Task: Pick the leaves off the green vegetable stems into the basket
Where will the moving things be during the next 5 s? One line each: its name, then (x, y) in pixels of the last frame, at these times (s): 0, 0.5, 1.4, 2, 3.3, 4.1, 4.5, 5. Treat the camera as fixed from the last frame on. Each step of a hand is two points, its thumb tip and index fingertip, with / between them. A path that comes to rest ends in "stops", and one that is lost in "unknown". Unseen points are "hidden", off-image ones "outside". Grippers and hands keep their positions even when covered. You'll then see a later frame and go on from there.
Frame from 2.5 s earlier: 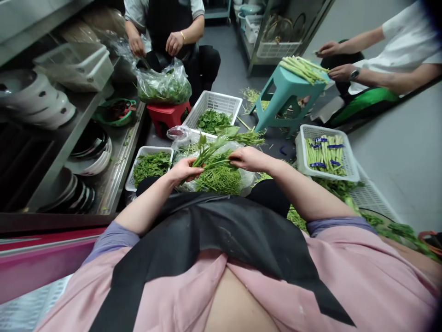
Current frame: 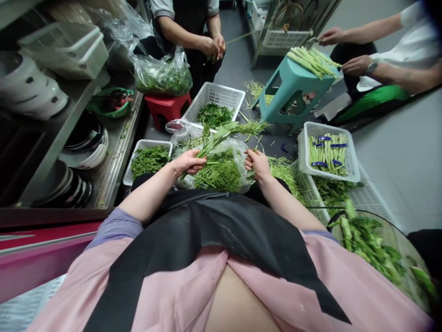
bunch of leafy green stems: (220, 137) (216, 145) (225, 148) (222, 148) (199, 141) (207, 146) (210, 150) (206, 145)
left hand: (209, 163)/(203, 160) (220, 156)/(211, 160) (205, 170)/(203, 172) (201, 160)/(201, 169) (173, 159)/(170, 165) (184, 165)/(179, 169) (190, 168)/(183, 173) (180, 164)/(174, 170)
right hand: (240, 150)/(242, 153) (207, 168)/(207, 164) (245, 149)/(242, 146) (241, 153)/(238, 149) (316, 149)/(311, 145) (223, 158)/(227, 159) (228, 159)/(230, 160) (238, 173)/(242, 174)

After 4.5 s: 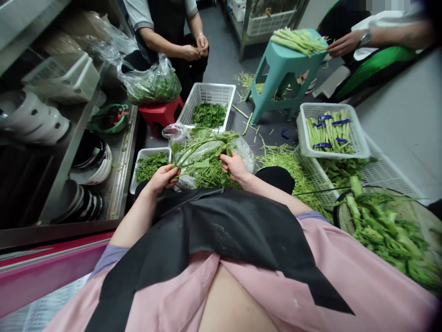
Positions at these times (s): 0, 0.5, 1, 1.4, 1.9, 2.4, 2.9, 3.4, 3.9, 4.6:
bunch of leafy green stems: (198, 148) (194, 144) (182, 138) (195, 139) (195, 139) (185, 141) (199, 144) (200, 144) (204, 143) (209, 145)
left hand: (180, 169)/(177, 174) (170, 166)/(166, 172) (159, 165)/(157, 171) (170, 167)/(168, 172) (174, 168)/(170, 173) (165, 167)/(161, 172) (180, 162)/(177, 167) (187, 166)/(181, 165) (194, 165)/(188, 164) (201, 170)/(194, 167)
right hand: (217, 155)/(221, 155) (236, 167)/(239, 168) (234, 161)/(236, 161) (223, 131)/(228, 131) (223, 130)/(230, 133) (233, 158)/(235, 157) (216, 170)/(215, 169) (221, 164)/(223, 168) (226, 164)/(222, 160) (222, 170)/(223, 172)

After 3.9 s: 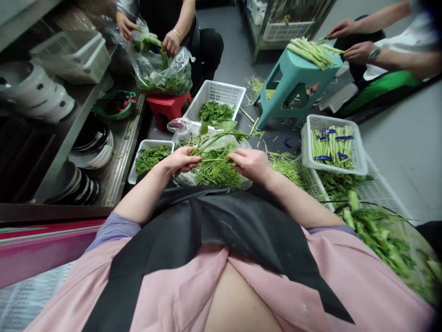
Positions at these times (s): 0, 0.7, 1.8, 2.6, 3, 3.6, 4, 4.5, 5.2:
bunch of leafy green stems: (215, 139) (221, 142) (224, 143) (208, 142) (211, 139) (214, 141) (221, 138) (220, 141) (223, 146)
left hand: (203, 160)/(196, 158) (210, 165)/(202, 162) (213, 169)/(205, 163) (197, 165)/(190, 161) (202, 157)/(195, 156) (210, 161)/(202, 159) (206, 161)/(200, 160) (206, 161)/(200, 161) (205, 159)/(196, 160)
right hand: (234, 163)/(230, 159) (229, 169)/(228, 172) (254, 153)/(253, 161) (233, 162)/(233, 164) (240, 161)/(235, 150) (216, 166)/(214, 165) (240, 158)/(240, 158) (247, 144)/(244, 141) (247, 148)/(253, 150)

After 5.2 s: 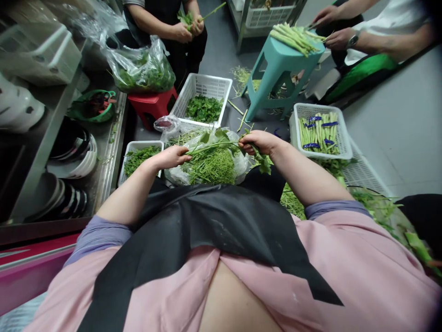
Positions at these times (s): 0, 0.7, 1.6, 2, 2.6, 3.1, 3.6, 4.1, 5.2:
bunch of leafy green stems: (211, 145) (209, 145) (190, 136) (195, 137) (192, 137) (191, 134) (196, 145) (202, 144) (207, 150)
left hand: (193, 159)/(185, 161) (191, 158)/(186, 162) (168, 154)/(166, 156) (174, 152)/(172, 155) (173, 154)/(169, 157) (172, 150)/(169, 154) (187, 158)/(181, 160) (185, 155)/(182, 157) (191, 160)/(187, 160)
right hand: (236, 144)/(242, 145) (235, 135)/(236, 132) (225, 171)/(227, 167) (228, 147)/(227, 147) (238, 126)/(239, 132) (228, 165)/(225, 160) (212, 147)/(210, 145) (227, 150)/(223, 146) (221, 136)/(228, 141)

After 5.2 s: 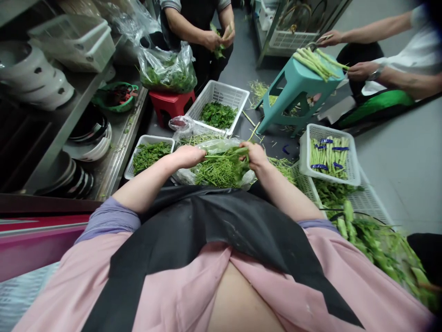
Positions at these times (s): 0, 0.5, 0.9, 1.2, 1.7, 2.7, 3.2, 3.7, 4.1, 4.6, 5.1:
bunch of leafy green stems: (222, 153) (214, 154) (213, 159) (213, 170) (182, 151) hidden hidden hidden hidden hidden hidden
left hand: (206, 160)/(200, 160) (206, 157)/(205, 157) (205, 160)/(205, 159) (204, 171)/(202, 170) (197, 177)/(196, 177) (177, 157)/(177, 163) (174, 162)/(173, 168) (180, 163)/(174, 167) (176, 162)/(172, 167) (172, 162)/(168, 166) (173, 165)/(169, 167)
right hand: (239, 142)/(245, 148) (209, 162)/(207, 164) (209, 161)/(211, 165) (227, 178)/(226, 178) (171, 129)/(179, 135) (248, 144)/(245, 142) (226, 144)/(221, 141) (229, 140)/(229, 139) (233, 143)/(229, 145) (228, 154)/(227, 154) (252, 127)/(247, 129)

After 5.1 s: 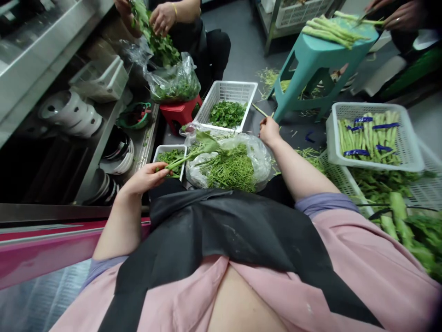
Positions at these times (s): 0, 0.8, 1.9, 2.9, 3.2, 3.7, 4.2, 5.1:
bunch of leafy green stems: (195, 152) (200, 159) (208, 143) (202, 156) (205, 163) (190, 162) (197, 162) (198, 164)
left hand: (173, 173)/(172, 174) (186, 171)/(186, 169) (175, 172)/(174, 178) (173, 183)/(172, 190) (180, 188)/(178, 192) (163, 191)/(162, 197) (170, 190)/(170, 196) (173, 188)/(173, 189)
right hand: (255, 122)/(251, 125) (211, 155)/(207, 158) (242, 146)/(238, 129) (236, 157)/(228, 148) (244, 134)/(243, 137) (230, 171)/(230, 168) (223, 160)/(221, 157) (232, 163)/(228, 165)

